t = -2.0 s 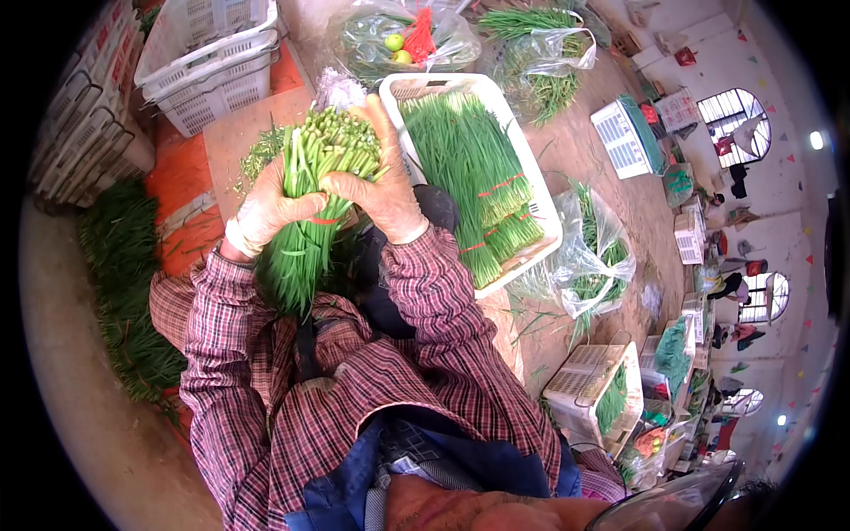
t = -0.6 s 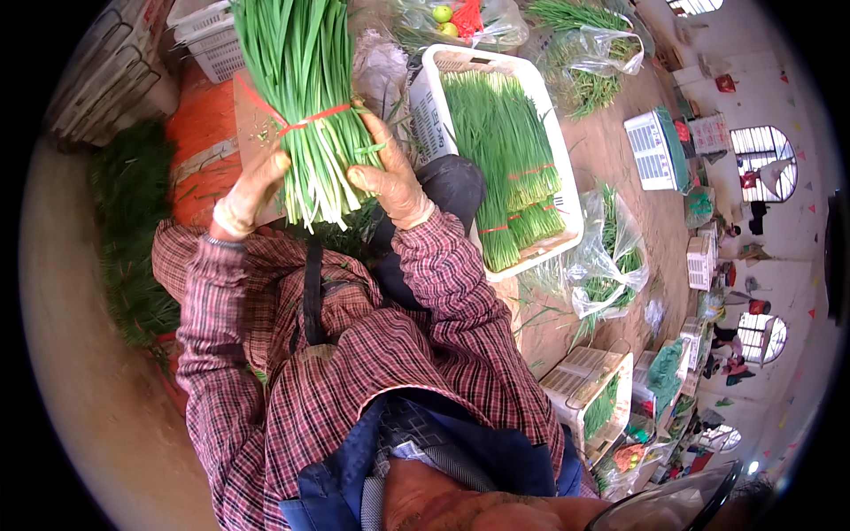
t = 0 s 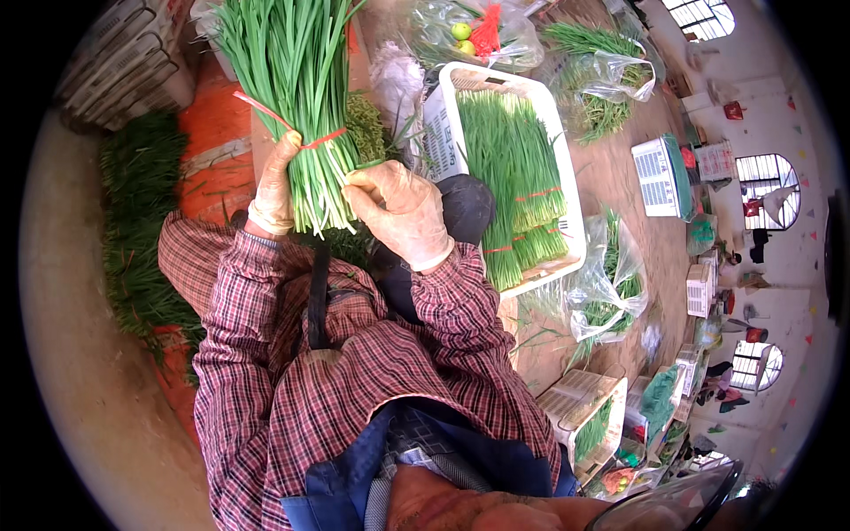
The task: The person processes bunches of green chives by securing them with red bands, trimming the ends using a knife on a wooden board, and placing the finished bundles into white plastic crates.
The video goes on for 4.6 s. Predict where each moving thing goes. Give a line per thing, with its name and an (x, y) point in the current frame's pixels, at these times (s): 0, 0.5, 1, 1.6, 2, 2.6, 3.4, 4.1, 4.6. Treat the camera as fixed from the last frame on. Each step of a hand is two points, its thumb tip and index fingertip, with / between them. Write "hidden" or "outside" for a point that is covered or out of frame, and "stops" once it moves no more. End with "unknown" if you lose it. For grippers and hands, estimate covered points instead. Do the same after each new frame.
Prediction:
bunch of green chives with red band: (300, 109) (221, 91) (230, 107) (273, 104) (280, 108) (299, 122) (332, 140) (318, 140) (304, 135)
left hand: (295, 135)/(322, 122) (206, 110)/(251, 96) (219, 135)/(264, 119) (268, 148)/(290, 120) (279, 152)/(293, 124) (294, 137)/(315, 129) (282, 149)/(312, 131) (291, 141)/(314, 125) (286, 136)/(312, 122)
right hand: (351, 197)/(361, 181) (452, 213)/(460, 216) (319, 165)/(320, 138) (306, 131)/(317, 124) (314, 129)/(324, 127) (364, 136)/(382, 111) (363, 184)/(328, 162) (365, 179)/(367, 164) (365, 193)/(366, 183)

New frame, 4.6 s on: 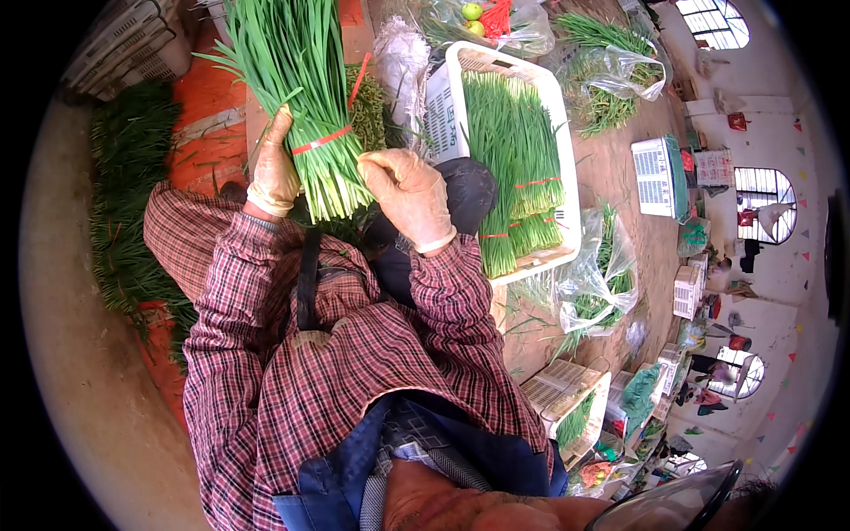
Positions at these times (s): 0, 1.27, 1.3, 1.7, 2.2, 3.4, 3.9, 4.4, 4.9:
bunch of green chives with red band: (305, 106) (244, 82) (245, 80) (263, 82) (246, 87) (284, 91) (272, 86) (304, 103) (321, 111)
left hand: (285, 106)/(314, 93) (237, 102)/(259, 84) (239, 103)/(262, 84) (261, 115)/(260, 94) (233, 105)/(250, 85) (267, 108)/(293, 92) (253, 103)/(285, 87) (280, 113)/(307, 101) (297, 125)/(322, 110)
right hand: (366, 170)/(368, 160) (327, 139)/(335, 126) (320, 137)/(328, 126) (331, 135)/(342, 134) (362, 223)/(371, 218) (344, 159)/(350, 155) (371, 189)/(377, 185) (344, 118)/(348, 121) (386, 57)/(389, 58)

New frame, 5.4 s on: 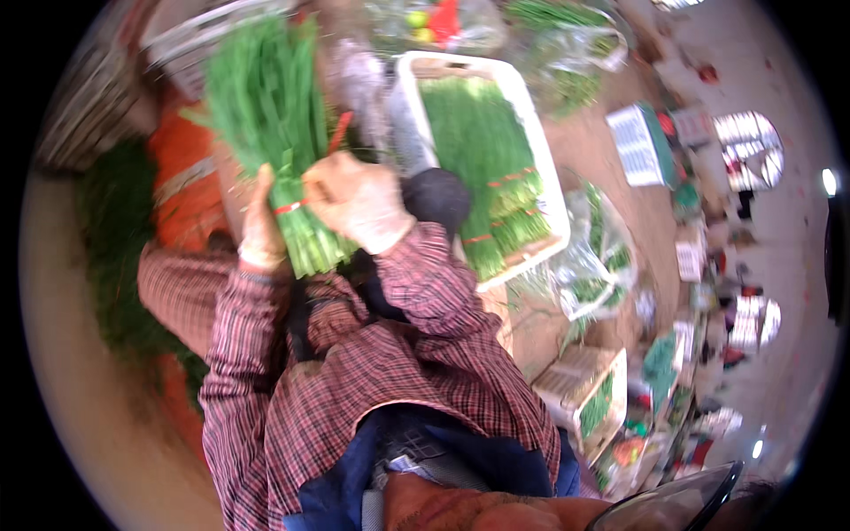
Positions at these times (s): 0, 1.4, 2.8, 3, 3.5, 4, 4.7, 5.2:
bunch of green chives with red band: (279, 146) (309, 152) (321, 160) (323, 160) (322, 159) (327, 166) (315, 162) (313, 163)
left hand: (263, 167)/(288, 152) (266, 215)/(276, 204) (268, 180)/(287, 192) (276, 174)/(290, 191) (299, 193)/(300, 184) (273, 191)/(276, 187) (275, 221)/(271, 219) (259, 223)/(257, 223)
right hand: (315, 183)/(319, 181) (332, 190)/(317, 174) (354, 206)/(330, 182) (353, 207)/(327, 189) (346, 207)/(332, 183) (349, 214)/(332, 188) (318, 221)/(323, 186) (317, 221)/(323, 184)

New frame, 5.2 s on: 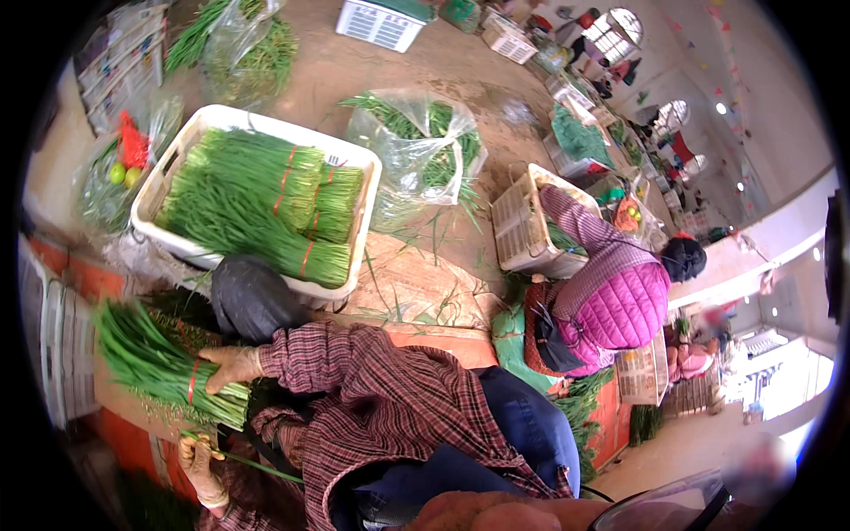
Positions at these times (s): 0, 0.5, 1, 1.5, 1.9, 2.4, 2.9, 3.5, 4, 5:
bunch of green chives with red band: (170, 369) (146, 376) (147, 427) (153, 405) (156, 405) (159, 400) (160, 396) (159, 397) (153, 390) (160, 396)
left hand: (198, 440)/(198, 442) (198, 424)/(179, 393) (173, 433)/(152, 413) (192, 420)/(169, 399) (186, 427)/(170, 401) (186, 424)/(173, 398) (192, 420)/(178, 396) (193, 421)/(178, 398) (178, 410)/(168, 391) (168, 411)/(162, 392)
right hand: (213, 400)/(193, 367) (211, 400)/(169, 347) (204, 420)/(169, 391) (157, 409)/(136, 411) (157, 404)/(151, 402) (152, 402)/(141, 394) (147, 409)/(132, 407) (143, 399)/(135, 393) (214, 409)/(177, 369) (189, 415)/(170, 375)

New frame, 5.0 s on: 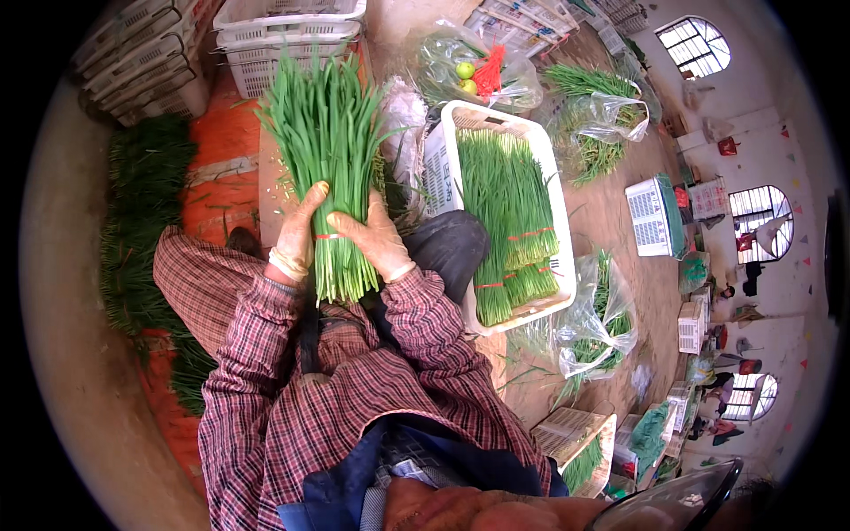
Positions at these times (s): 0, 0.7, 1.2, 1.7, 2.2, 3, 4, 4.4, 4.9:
bunch of green chives with red band: (333, 179) (339, 175) (336, 177) (339, 186) (340, 186) (316, 196) (314, 194) (314, 192) (320, 200)
left hand: (325, 191)/(334, 180) (338, 204)/(328, 180) (329, 198)/(328, 178) (343, 206)/(337, 183) (345, 210)/(339, 188) (293, 177)/(307, 169) (286, 174)/(307, 167) (289, 174)/(301, 166) (295, 177)/(300, 164)
right hand: (335, 217)/(352, 185) (343, 214)/(355, 190) (347, 212)/(359, 186) (337, 172)/(332, 151) (340, 167)/(338, 155) (354, 235)/(357, 210) (336, 277)/(334, 272) (330, 232)/(333, 217) (321, 180)/(333, 175)

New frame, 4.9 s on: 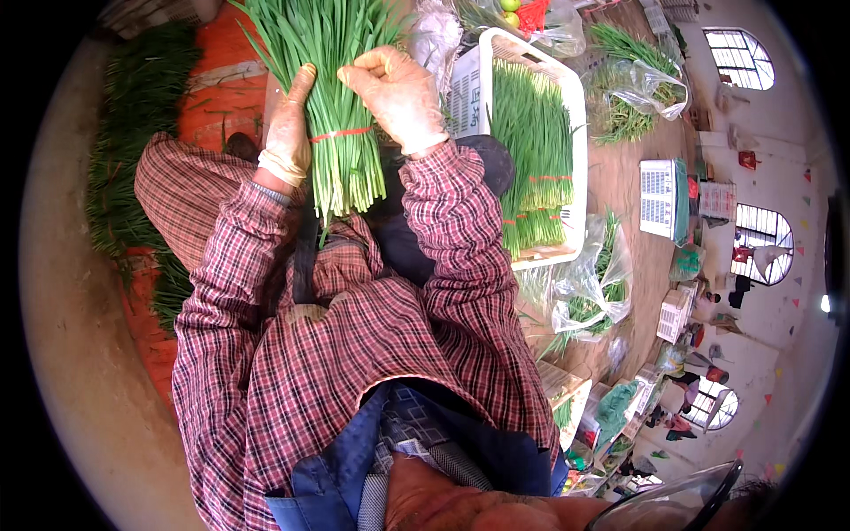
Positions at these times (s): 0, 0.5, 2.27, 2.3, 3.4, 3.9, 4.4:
bunch of green chives with red band: (335, 100) (346, 107) (350, 80) (355, 82) (352, 98) (358, 105) (343, 94)
left hand: (311, 71)/(317, 59) (319, 78)/(336, 73) (322, 37)/(330, 38) (337, 41)/(338, 43) (354, 82)/(361, 80) (350, 89)/(364, 89) (340, 81)/(346, 80)
right hand: (343, 75)/(356, 72) (412, 3)/(422, 5) (355, 108)/(373, 77) (351, 108)/(369, 77) (373, 130)/(354, 114) (366, 148)/(361, 117) (353, 166)/(379, 105)

